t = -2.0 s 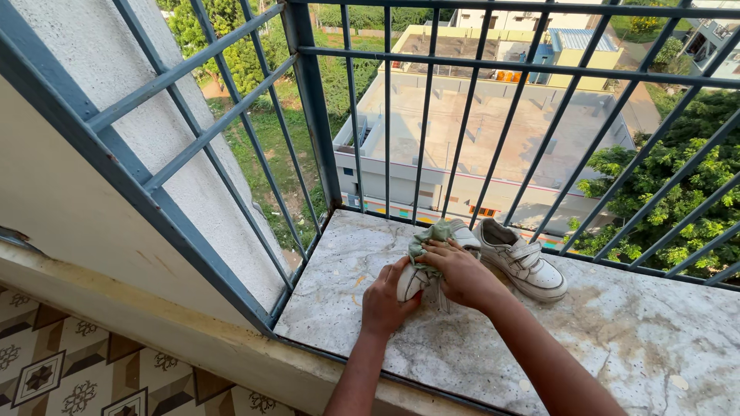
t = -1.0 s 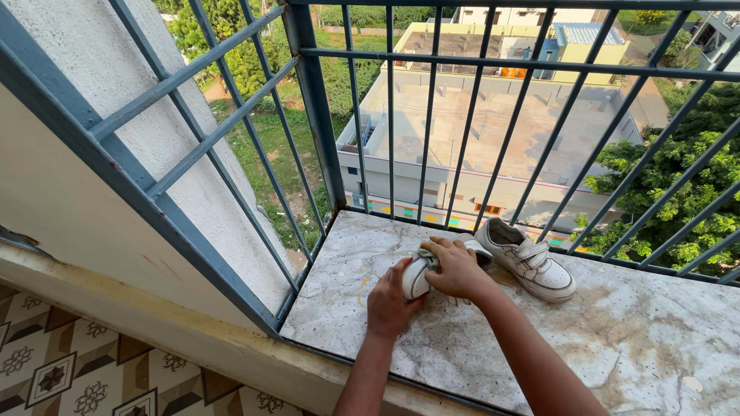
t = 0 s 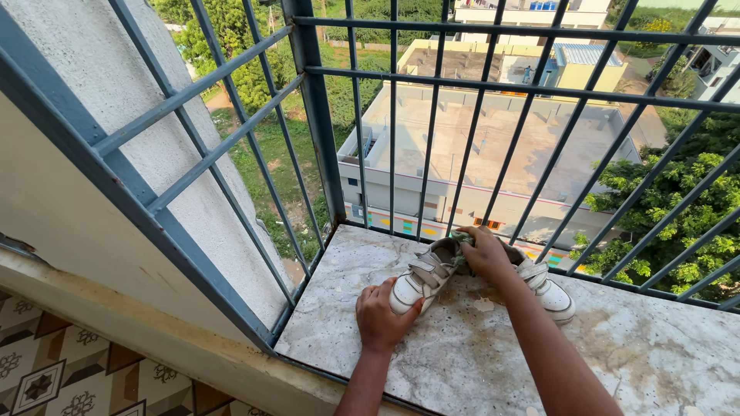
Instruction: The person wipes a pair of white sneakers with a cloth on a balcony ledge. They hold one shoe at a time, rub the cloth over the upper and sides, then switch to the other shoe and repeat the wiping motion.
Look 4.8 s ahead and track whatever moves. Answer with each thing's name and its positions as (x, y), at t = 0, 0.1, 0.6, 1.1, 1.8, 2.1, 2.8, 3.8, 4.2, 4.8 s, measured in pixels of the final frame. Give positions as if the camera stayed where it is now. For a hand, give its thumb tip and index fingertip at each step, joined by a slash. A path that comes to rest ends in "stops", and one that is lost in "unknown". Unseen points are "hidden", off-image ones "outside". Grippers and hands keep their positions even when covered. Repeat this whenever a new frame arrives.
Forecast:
white velcro sneaker: (425, 276) (425, 276) (412, 273) (429, 281) (416, 282) (419, 280) (417, 312) (410, 315) (404, 309) (416, 327)
green cloth: (462, 247) (456, 246) (425, 295) (395, 290) (469, 289) (434, 300) (441, 275) (434, 267) (429, 299) (422, 277)
left hand: (421, 299)/(394, 280) (420, 296)/(393, 282) (381, 285)/(379, 288) (379, 289)/(381, 294) (362, 284)/(370, 291) (388, 284)/(378, 287) (415, 299)/(395, 270) (378, 288)/(393, 286) (376, 284)/(392, 283) (391, 289)/(404, 294)
right hand: (464, 241)/(462, 226) (454, 253)/(462, 233) (420, 312)/(428, 281) (396, 317)/(387, 284) (465, 294)/(470, 277) (429, 306)/(443, 286) (433, 273)/(440, 264) (432, 266)/(436, 259) (421, 324)/(424, 298) (412, 271)/(416, 273)

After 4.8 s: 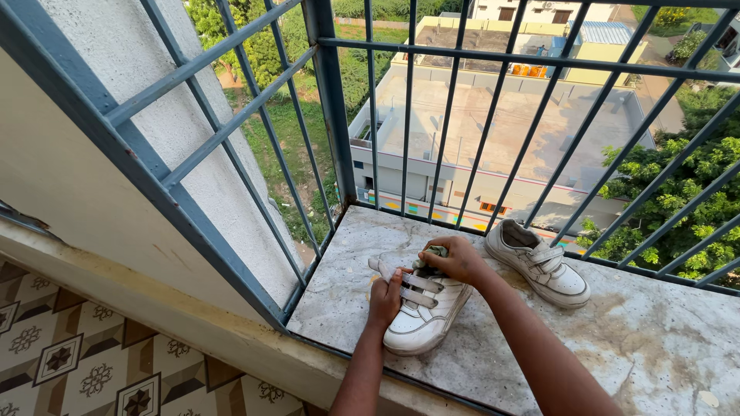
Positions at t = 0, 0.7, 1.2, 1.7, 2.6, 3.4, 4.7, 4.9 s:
white velcro sneaker: (424, 309) (411, 291) (414, 296) (420, 296) (440, 266) stops
green cloth: (431, 259) (430, 294) (430, 257) (450, 248) (503, 281) (399, 262) (391, 261) (428, 290)
left hand: (399, 270)/(412, 276) (381, 265)/(396, 264) (385, 266)/(401, 265) (386, 266)/(403, 266) (394, 265)/(387, 243) (401, 269)/(381, 247) (412, 272)/(387, 245) (420, 279)/(389, 245)
right hand: (422, 252)/(425, 255) (427, 314)/(428, 310) (426, 276)/(424, 254) (465, 242)/(453, 233) (484, 293)/(484, 264) (403, 289)/(396, 252) (390, 278)/(383, 261) (437, 299)/(424, 278)

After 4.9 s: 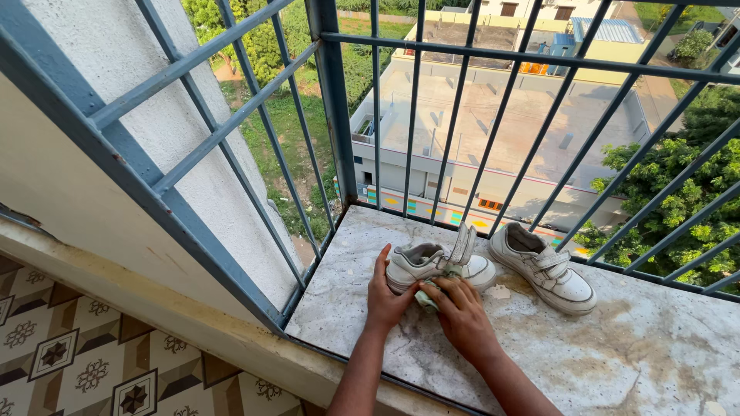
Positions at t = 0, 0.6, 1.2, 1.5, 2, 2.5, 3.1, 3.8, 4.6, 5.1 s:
white velcro sneaker: (442, 266) (445, 266) (445, 276) (440, 270) (436, 273) (429, 254) (418, 250) (418, 253) (432, 262) (444, 277)
green cloth: (430, 294) (438, 292) (456, 244) (431, 250) (463, 238) (453, 266) (454, 232) (422, 239) (462, 244) (452, 248)
left hand: (421, 282)/(390, 246) (428, 287)/(414, 253) (423, 293)/(429, 263) (419, 289)/(416, 268) (428, 293)/(409, 254) (428, 274)/(394, 257) (408, 261)/(384, 253) (406, 262)/(387, 254) (424, 284)/(406, 253) (421, 292)/(428, 259)
right hand: (439, 303)/(426, 282) (446, 302)/(443, 287) (455, 252)/(456, 239) (445, 258)/(438, 241) (463, 259)/(439, 238) (443, 300)/(437, 276) (449, 243)/(460, 214) (441, 270)/(415, 247) (474, 271)/(462, 251) (458, 255)/(452, 239)

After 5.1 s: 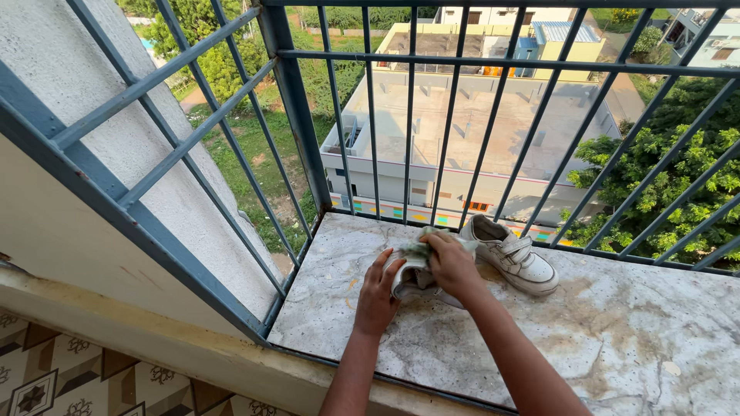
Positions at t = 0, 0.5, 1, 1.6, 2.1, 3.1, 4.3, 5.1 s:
white velcro sneaker: (419, 275) (424, 274) (418, 270) (412, 251) (414, 259) (408, 262) (409, 254) (390, 247)
green cloth: (423, 246) (441, 243) (427, 242) (415, 275) (427, 273) (425, 261) (433, 227) (425, 226)
left hand: (399, 291)/(402, 259) (403, 285)/(398, 266) (399, 289)/(391, 262) (400, 267)/(373, 255) (411, 289)/(382, 250) (413, 289)/(366, 247) (409, 281)/(384, 254) (391, 262)/(368, 256)
right hand: (429, 252)/(423, 238) (452, 247)/(439, 240) (438, 250)/(424, 242) (409, 295)/(415, 265) (416, 290)/(436, 267) (438, 268)/(430, 240) (447, 230)/(437, 223) (423, 256)/(426, 226)

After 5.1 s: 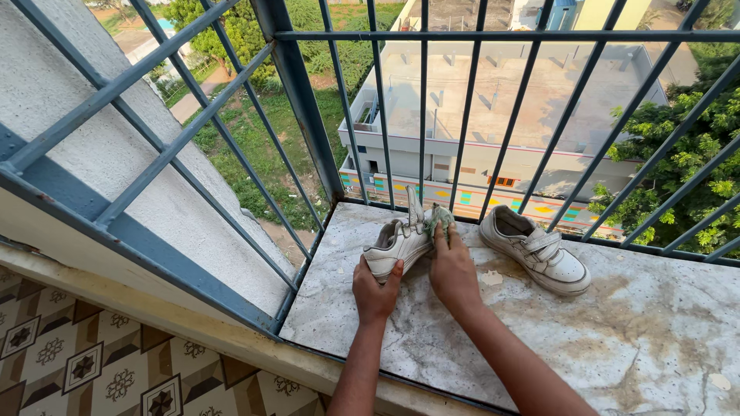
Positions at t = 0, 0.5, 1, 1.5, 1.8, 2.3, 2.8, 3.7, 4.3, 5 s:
white velcro sneaker: (402, 245) (405, 242) (412, 239) (418, 254) (420, 258) (425, 270) (430, 266) (419, 248) (419, 251) (429, 249)
green cloth: (441, 222) (420, 258) (379, 262) (476, 230) (457, 238) (437, 241) (448, 232) (434, 284) (443, 255) (403, 280)
left hand: (403, 262)/(379, 254) (384, 258)/(377, 253) (380, 261)/(377, 255) (407, 277)/(385, 252) (412, 285)/(391, 252) (417, 288)/(405, 257) (415, 285)/(396, 262) (404, 279)/(381, 243) (419, 281)/(393, 244) (413, 285)/(397, 257)
right hand: (438, 255)/(442, 223) (444, 271)/(423, 252) (385, 282)/(377, 270) (477, 240)/(476, 223) (463, 246)/(456, 229) (441, 239)/(437, 227) (453, 233)/(446, 221) (447, 273)/(453, 258) (454, 263)/(450, 247) (409, 304)/(403, 285)

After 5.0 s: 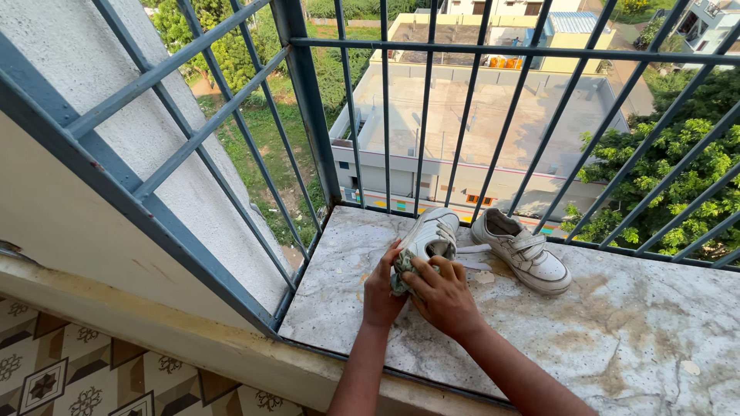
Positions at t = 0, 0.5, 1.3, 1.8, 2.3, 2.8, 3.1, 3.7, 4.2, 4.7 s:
white velcro sneaker: (428, 240) (427, 255) (422, 241) (422, 232) (420, 235) (421, 229) (426, 234) (441, 229) (427, 236) (440, 250)
green cloth: (404, 269) (431, 223) (451, 211) (464, 196) (463, 220) (413, 251) (426, 262) (449, 254) (420, 270) (476, 232)
left hand: (412, 275)/(398, 248) (410, 280)/(405, 261) (398, 264)/(384, 244) (399, 262)/(380, 236) (406, 254)/(379, 243) (398, 257)/(381, 251) (408, 257)/(382, 247) (431, 264)/(402, 253) (408, 282)/(385, 252) (413, 286)/(408, 259)
right hand: (409, 292)/(404, 274) (433, 232)/(434, 216) (463, 221)/(449, 201) (470, 206)/(461, 188) (463, 243)/(466, 215) (431, 270)/(423, 248) (441, 271)/(434, 251) (457, 254)/(450, 238) (432, 276)/(425, 262) (484, 233)/(478, 223)

